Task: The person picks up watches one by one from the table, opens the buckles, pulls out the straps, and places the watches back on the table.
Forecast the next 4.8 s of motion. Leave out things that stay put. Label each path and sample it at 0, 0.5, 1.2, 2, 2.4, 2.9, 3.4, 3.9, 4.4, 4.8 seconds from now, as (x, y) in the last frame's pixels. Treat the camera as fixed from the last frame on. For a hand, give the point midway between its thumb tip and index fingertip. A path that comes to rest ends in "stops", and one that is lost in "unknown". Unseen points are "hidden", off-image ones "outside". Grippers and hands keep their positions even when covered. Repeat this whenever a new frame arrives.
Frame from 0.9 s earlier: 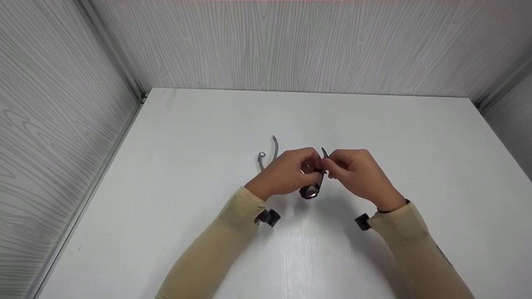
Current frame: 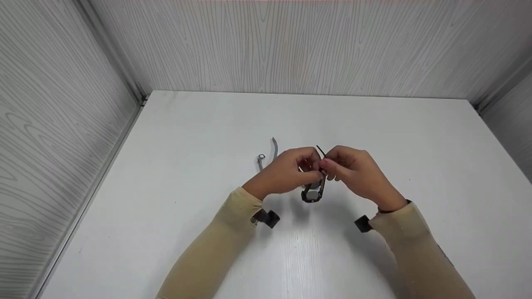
black wristwatch with thin strap: (313, 193) (313, 189) (313, 190) (314, 192) (315, 184) stops
left hand: (316, 169) (320, 165) (319, 167) (313, 170) (313, 163) (312, 155) (316, 158) stops

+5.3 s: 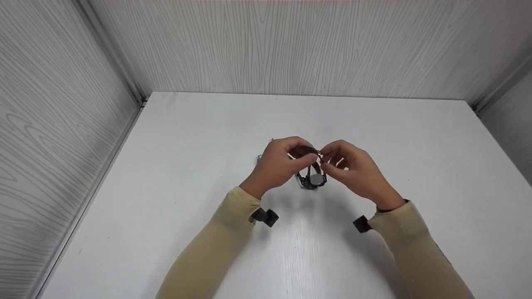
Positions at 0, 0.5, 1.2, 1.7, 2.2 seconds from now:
black wristwatch with thin strap: (317, 179) (321, 178) (333, 175) (335, 174) (339, 179)
left hand: (313, 152) (309, 148) (310, 146) (321, 147) (329, 148)
right hand: (318, 156) (322, 157) (334, 147) (337, 146) (340, 152)

